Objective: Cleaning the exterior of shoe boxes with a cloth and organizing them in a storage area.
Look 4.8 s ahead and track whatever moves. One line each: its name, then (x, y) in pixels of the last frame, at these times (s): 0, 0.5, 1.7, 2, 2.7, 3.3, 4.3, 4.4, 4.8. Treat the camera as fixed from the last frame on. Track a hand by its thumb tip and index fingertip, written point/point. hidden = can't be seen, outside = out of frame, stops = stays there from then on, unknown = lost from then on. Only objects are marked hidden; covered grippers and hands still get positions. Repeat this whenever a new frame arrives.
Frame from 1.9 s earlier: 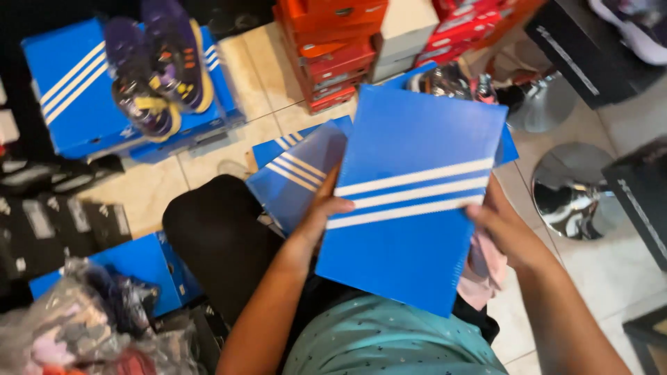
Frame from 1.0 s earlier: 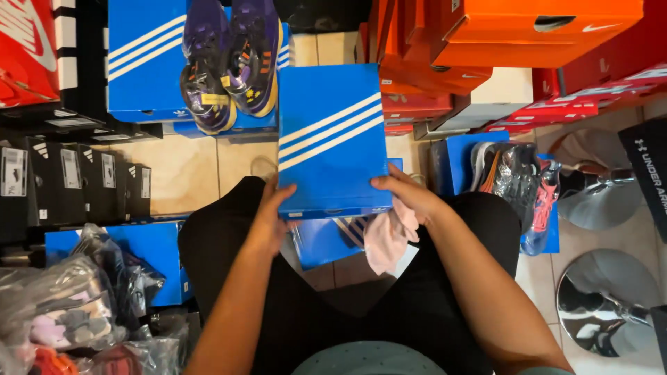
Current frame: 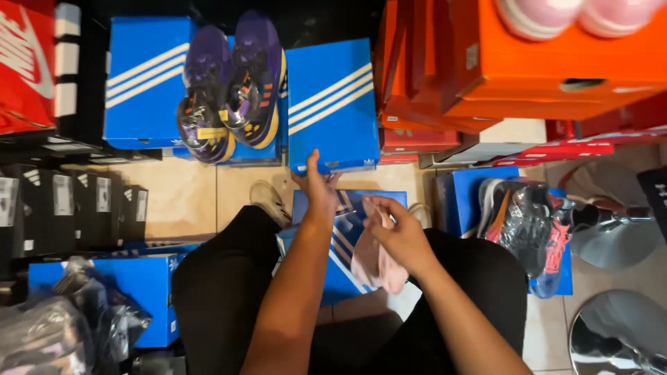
blue Adidas shoe box: (331, 106) (333, 90) (332, 132) (332, 132) (332, 132) (332, 132) hidden hidden hidden
blue Adidas shoe box: (339, 262) (339, 262) (339, 236) (342, 228) (324, 232) (312, 206) (334, 118) (335, 113) (333, 101)
pink cloth: (375, 260) (375, 244) (407, 255) (398, 254) (383, 245) (380, 231) (387, 242) (384, 236) (388, 244)
left hand: (315, 148)/(289, 166) (324, 130)/(308, 141) (307, 218)/(293, 219) (292, 223)/(285, 217) (287, 237)/(263, 224) (285, 226)/(245, 220) (336, 153)/(306, 175) (338, 142)/(310, 165) (331, 137)/(328, 147)
right hand: (365, 228)/(369, 203) (373, 226)/(366, 206) (383, 223)/(396, 212) (383, 223)/(398, 219) (386, 201)/(387, 191) (380, 196)/(382, 182) (375, 199)/(373, 183) (374, 199)/(372, 184) (376, 208)/(375, 193)

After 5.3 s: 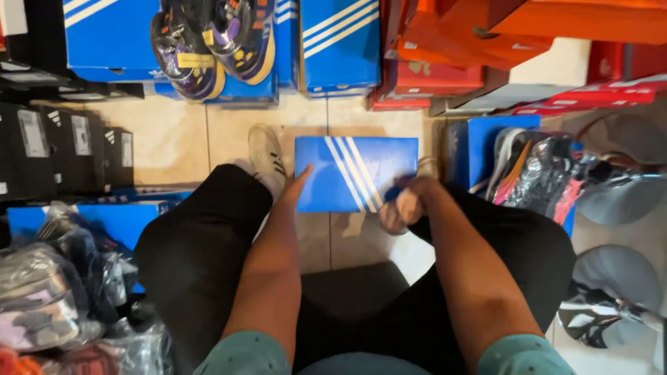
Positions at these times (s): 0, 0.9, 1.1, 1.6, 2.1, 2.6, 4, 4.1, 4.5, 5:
blue Adidas shoe box: (354, 174) (342, 187) (324, 195) (309, 156) (310, 105) (338, 64) (315, 53) stops
small blue Adidas shoe box: hidden (366, 208) (366, 208) (366, 208) (366, 208) (366, 208) (346, 179) (345, 181) (341, 189) (338, 197)
pink cloth: (401, 210) (411, 205) (416, 218) (379, 242) (373, 173) (387, 128) (384, 184) (380, 189) (381, 193) (388, 200)
left hand: (320, 163)/(303, 163) (307, 217)/(268, 191) (289, 271)/(228, 234) (252, 274)/(226, 244) (312, 200)/(263, 201) (352, 122)/(312, 136) (315, 167)/(307, 173) (320, 167)/(308, 175) (316, 175)/(308, 177) (317, 206)/(292, 172)
right hand: (398, 179)/(415, 177) (397, 165)/(410, 173) (395, 161)/(406, 160) (401, 191)/(403, 177) (352, 128)/(383, 95) (385, 89)/(394, 89) (383, 173)/(391, 183) (377, 178)/(387, 189) (373, 186)/(387, 189) (381, 194)/(399, 200)

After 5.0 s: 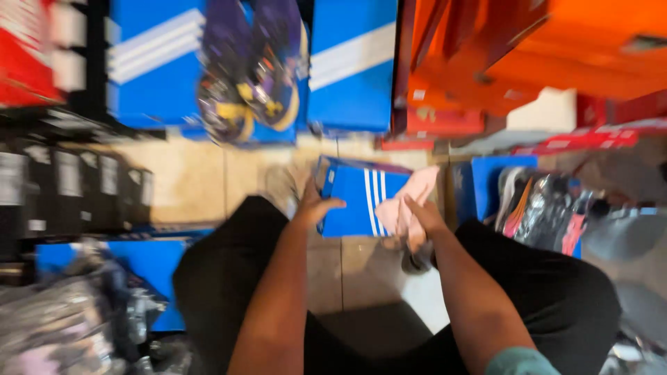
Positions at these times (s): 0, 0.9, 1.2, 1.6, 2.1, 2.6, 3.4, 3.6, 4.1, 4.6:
small blue Adidas shoe box: (365, 200) (342, 124) (360, 68) (393, 9) outside stops
pink cloth: (406, 206) (420, 204) (396, 180) (402, 176) (370, 174) (365, 166) (357, 156) (367, 161) (378, 163) (359, 162)
purple sneaker in plastic wrap: (273, 65) (273, 65) (273, 65) (273, 65) (273, 65) (294, 24) (319, 9) outside (413, 26) (413, 26)
purple sneaker in plastic wrap: (223, 75) (223, 75) (223, 75) (223, 75) (223, 75) (223, 75) (223, 75) (223, 75) (223, 75) (243, 46)
left hand: (347, 207)/(321, 177) (295, 150)/(306, 150) (326, 116)/(324, 131) (372, 72)/(365, 97) (315, 84)/(301, 76) (317, 74)/(259, 43) (308, 40)/(269, 20) (375, 47)/(343, 12) (354, 57)/(334, 28) (267, 97)/(220, 67)
right hand: (402, 199)/(416, 207) (431, 181)/(433, 168) (402, 166)/(398, 151) (396, 155)/(390, 145) (374, 153)/(369, 146) (367, 147)/(362, 141) (365, 136)/(361, 130) (377, 138)/(374, 133) (395, 131)/(395, 128) (379, 127)/(380, 125)

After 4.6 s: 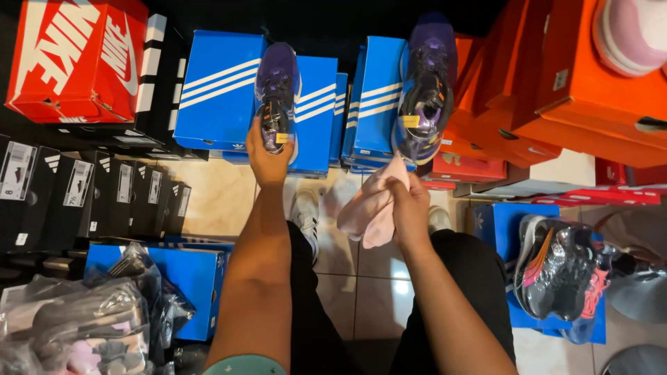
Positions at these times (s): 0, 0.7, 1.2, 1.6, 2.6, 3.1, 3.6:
large blue Adidas shoe box: (304, 112) (304, 112) (304, 112) (291, 109) (281, 128) (226, 147) (330, 344)
pink cloth: (373, 206) (366, 209) (363, 214) (354, 207) (355, 208) (361, 204) (332, 367)
purple sneaker in plastic wrap: (277, 99) (339, 73) (370, 95) stops
left hand: (293, 141)/(256, 116) (348, 121)/(321, 98) (354, 122)/(338, 90) (257, 142)/(227, 147) (247, 169)/(223, 174) (166, 243)/(161, 239) outside/(208, 345)
right hand: (392, 177)/(393, 176) (382, 180)/(382, 178) (382, 189)/(378, 184) (372, 180)/(373, 177) (364, 178)/(363, 174) (364, 185)/(368, 176) (333, 332)/(330, 306)

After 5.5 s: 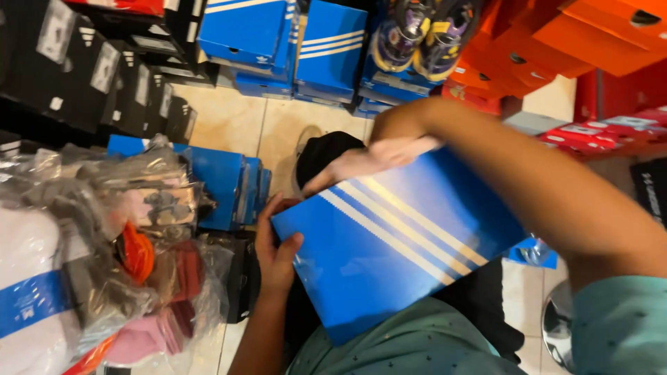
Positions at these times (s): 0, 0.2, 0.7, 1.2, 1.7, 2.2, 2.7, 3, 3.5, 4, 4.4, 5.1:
large blue Adidas shoe box: (396, 237) (390, 238) (363, 227) (336, 155) (344, 140) (360, 137) (344, 132) (338, 132) (376, 153) (421, 155) (371, 136) (391, 139)
pink cloth: (370, 161) (424, 142) (505, 192) (406, 204) (430, 194) (428, 239) (352, 263) (341, 267) (452, 199) (482, 253) (383, 183) (369, 209)
left hand: (304, 235)/(281, 196) (299, 241)/(284, 209) (267, 253)/(254, 226) (285, 237)/(261, 236) (332, 243)/(290, 208) (347, 229)/(346, 212) (350, 225)/(349, 212) (338, 227)/(337, 212) (334, 240)/(336, 224) (333, 243)/(353, 222) (393, 247)/(374, 198) (323, 138)/(304, 119)
right hand: (415, 113)/(411, 122) (432, 124)/(421, 128) (492, 223)/(503, 197) (386, 179)/(405, 156) (408, 211)/(428, 181) (419, 230)/(421, 213) (364, 240)/(354, 242) (351, 241)/(346, 251) (439, 170)/(435, 172) (449, 230)/(447, 226) (380, 197)/(379, 191) (367, 242)/(366, 222)

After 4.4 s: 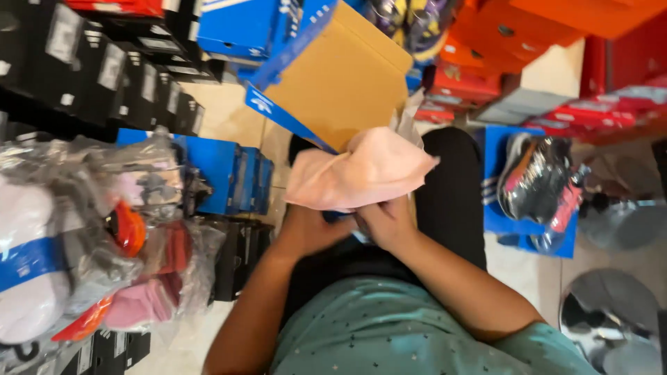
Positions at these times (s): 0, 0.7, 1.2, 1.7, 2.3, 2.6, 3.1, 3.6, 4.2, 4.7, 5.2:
large blue Adidas shoe box: (344, 125) (353, 126) (347, 121) (354, 150) (331, 182) (346, 171) (354, 180) (371, 186) (364, 186) (366, 189) (376, 187)
pink cloth: (360, 172) (332, 194) (397, 205) (447, 112) (479, 113) (491, 134) (502, 213) (381, 100) (327, 93) (322, 99) (303, 106)
left hand: (358, 233)/(342, 185) (282, 123)/(268, 106) (248, 160)/(220, 120) (250, 178)/(220, 124) (182, 205)/(151, 159) (243, 184)/(208, 141) (253, 189)/(256, 177) (261, 178)/(281, 164) (266, 178)/(283, 164) (271, 174)/(291, 167) (286, 175)/(286, 154)
right hand: (356, 186)/(356, 180) (328, 225)/(328, 206) (418, 196)/(424, 168) (462, 110)/(451, 96) (481, 129)/(481, 104) (496, 144)/(502, 131) (508, 230)/(515, 209) (388, 122)/(378, 85) (350, 117)/(345, 96) (335, 114)/(328, 97) (334, 133)/(332, 124)

